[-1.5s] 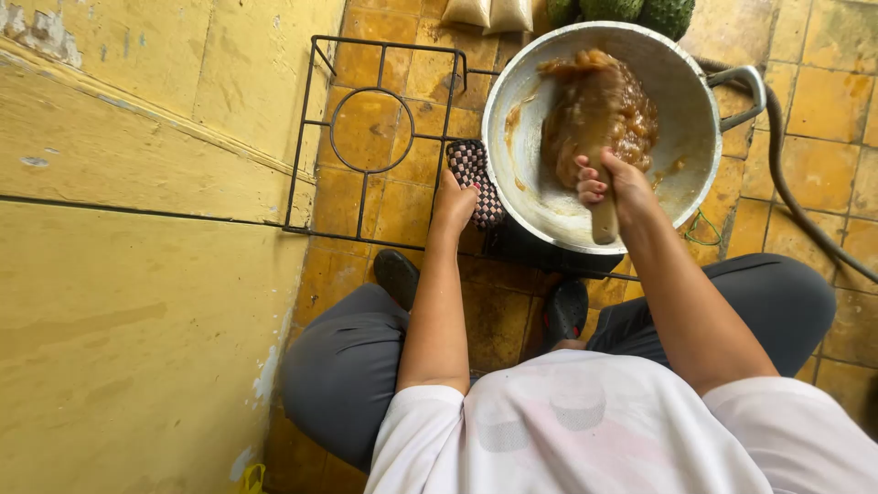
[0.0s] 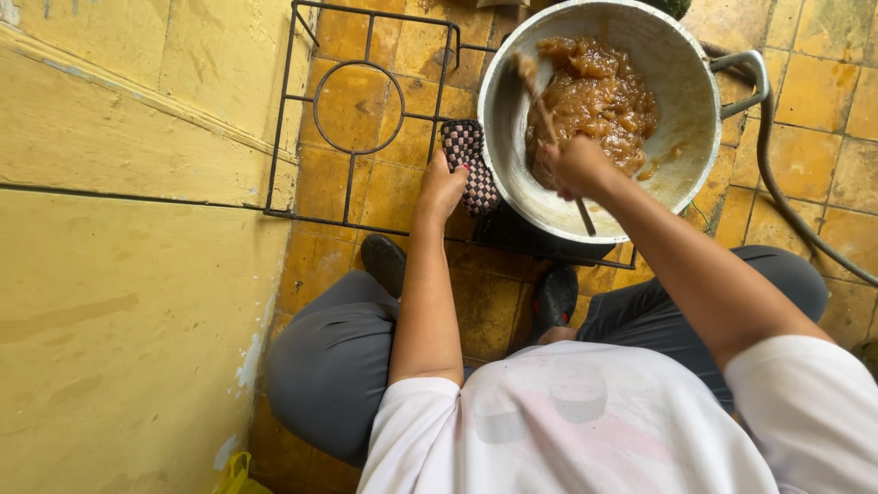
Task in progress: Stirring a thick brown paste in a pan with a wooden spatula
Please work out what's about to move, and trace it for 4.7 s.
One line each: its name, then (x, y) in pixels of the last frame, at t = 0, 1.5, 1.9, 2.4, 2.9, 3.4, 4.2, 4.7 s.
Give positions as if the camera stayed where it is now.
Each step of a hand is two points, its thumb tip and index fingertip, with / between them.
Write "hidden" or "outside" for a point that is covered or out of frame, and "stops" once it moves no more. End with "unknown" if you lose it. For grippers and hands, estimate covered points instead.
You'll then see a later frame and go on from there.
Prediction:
wooden spatula: (551, 137) (784, 145) (752, 154) (722, 171) (731, 185) (711, 114) (675, 170) (682, 178)
right hand: (546, 155)/(550, 173) (783, 191)/(798, 145) (704, 175)/(753, 138) (718, 182)/(736, 189) (719, 196)/(704, 184) (703, 126)/(718, 95) (702, 185)/(673, 156) (688, 197)/(691, 165)

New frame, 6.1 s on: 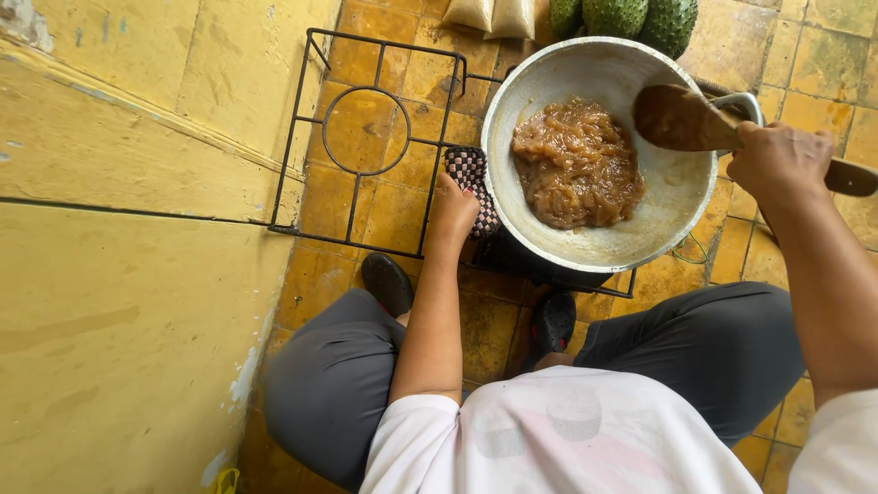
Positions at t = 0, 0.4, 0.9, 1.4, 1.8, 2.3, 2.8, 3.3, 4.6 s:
wooden spatula: (738, 137) (646, 113) (742, 172) (716, 170) (721, 210) (578, 217) (674, 214) (671, 195) (569, 226)
left hand: (462, 193)/(455, 190) (464, 191)/(454, 184) (466, 188)/(455, 182) (460, 194)/(451, 184) (461, 193)/(447, 181) (465, 198)/(450, 183) (461, 193)/(438, 172) (461, 185)/(449, 182) (467, 194)/(452, 181)
right hand: (741, 158)/(742, 154) (643, 121)/(635, 111) (752, 188)/(747, 193) (709, 172)/(714, 180) (706, 226)/(722, 220) (570, 205)/(572, 212) (669, 189)/(643, 205) (660, 201)/(667, 202) (561, 233)/(568, 237)

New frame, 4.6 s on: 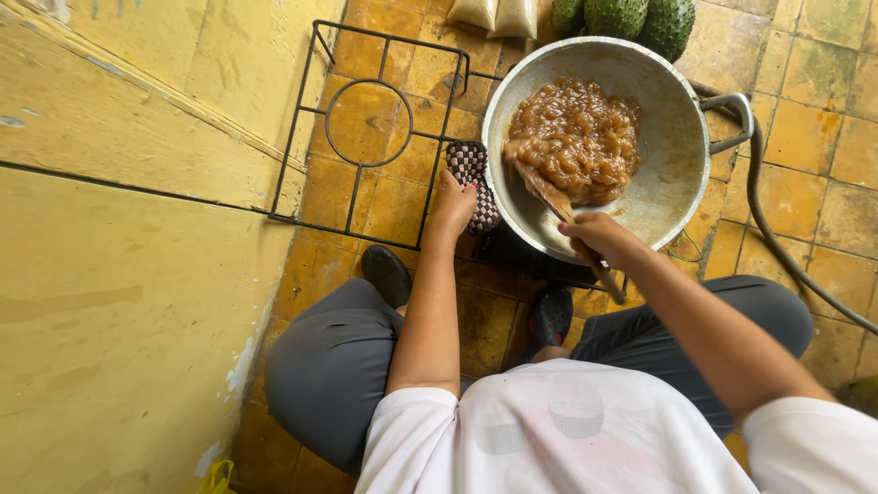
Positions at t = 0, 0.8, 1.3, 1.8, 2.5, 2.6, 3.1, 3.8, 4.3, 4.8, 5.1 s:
wooden spatula: (569, 222) (657, 190) (667, 208) (759, 193) (538, 176) (542, 156) (639, 198) (712, 178) (733, 162) (632, 142) (754, 167)
right hand: (561, 229)/(568, 233) (669, 190)/(628, 196) (671, 212)/(655, 229) (758, 196)/(765, 218) (529, 189)/(535, 194) (535, 162)/(538, 168) (645, 198)/(622, 213) (699, 182)/(722, 189) (719, 171)/(733, 166) (644, 155)/(628, 140) (746, 171)/(762, 178)

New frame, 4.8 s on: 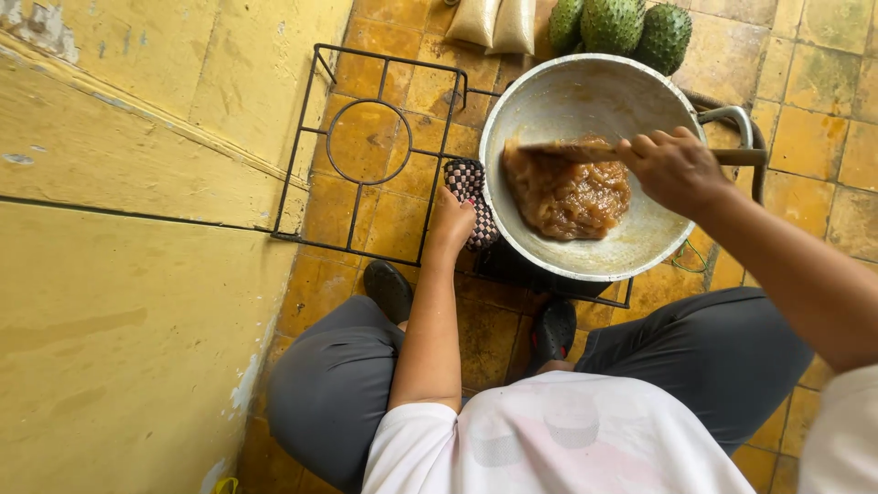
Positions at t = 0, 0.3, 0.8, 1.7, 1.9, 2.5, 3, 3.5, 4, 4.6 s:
wooden spatula: (634, 154) (760, 178) (650, 183) (584, 224) (603, 193) (669, 175) (776, 187) (568, 225) (631, 201) (707, 216)
right hand: (646, 167)/(629, 152) (751, 183)/(768, 189) (653, 183)/(651, 180) (578, 220)/(577, 227) (600, 181)/(585, 196) (666, 194)/(658, 196) (782, 192)/(780, 205) (564, 235)/(570, 242) (642, 196)/(616, 202) (690, 224)/(707, 229)

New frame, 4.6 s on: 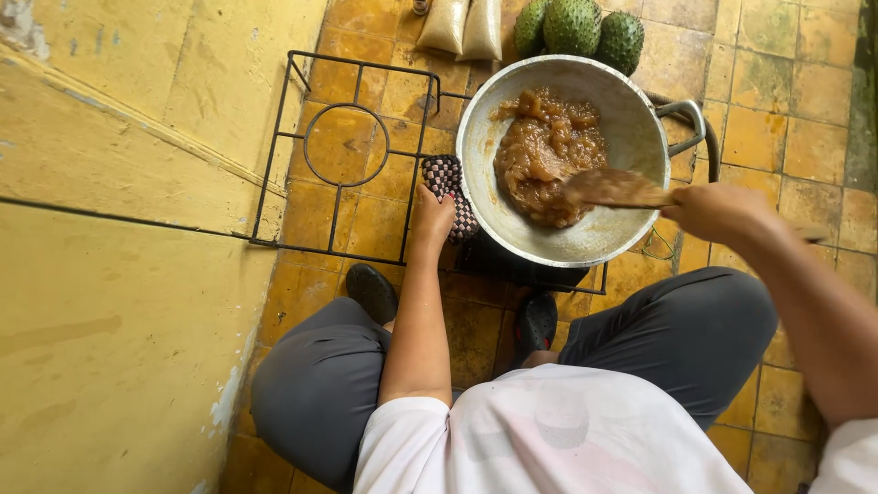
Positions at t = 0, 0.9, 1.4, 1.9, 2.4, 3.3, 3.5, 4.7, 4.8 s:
wooden spatula: (672, 200) (643, 157) (628, 167) (704, 169) (597, 228) (644, 195) (636, 167) (541, 155) (566, 155)
right hand: (658, 209)/(673, 214) (653, 160)/(634, 151) (613, 175)/(619, 171) (692, 184)/(700, 162) (584, 241)/(596, 237) (646, 185)/(614, 200) (633, 184)/(625, 192) (537, 167)/(537, 174) (565, 155)/(551, 166)

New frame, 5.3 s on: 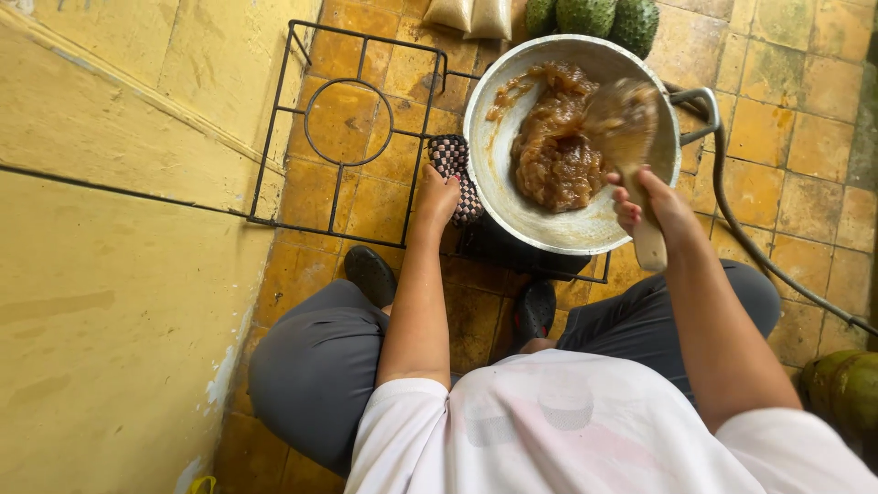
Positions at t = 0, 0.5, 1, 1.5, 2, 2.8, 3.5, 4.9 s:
wooden spatula: (631, 172) (665, 182) (631, 228) (513, 153) (596, 197) (688, 166) (630, 90) (641, 140)
right hand: (641, 175)/(614, 186) (692, 202)/(678, 196) (639, 236)/(632, 231) (509, 159)/(510, 171) (608, 190)/(586, 202) (695, 175)/(699, 178) (637, 104)/(630, 83) (660, 165)/(644, 151)

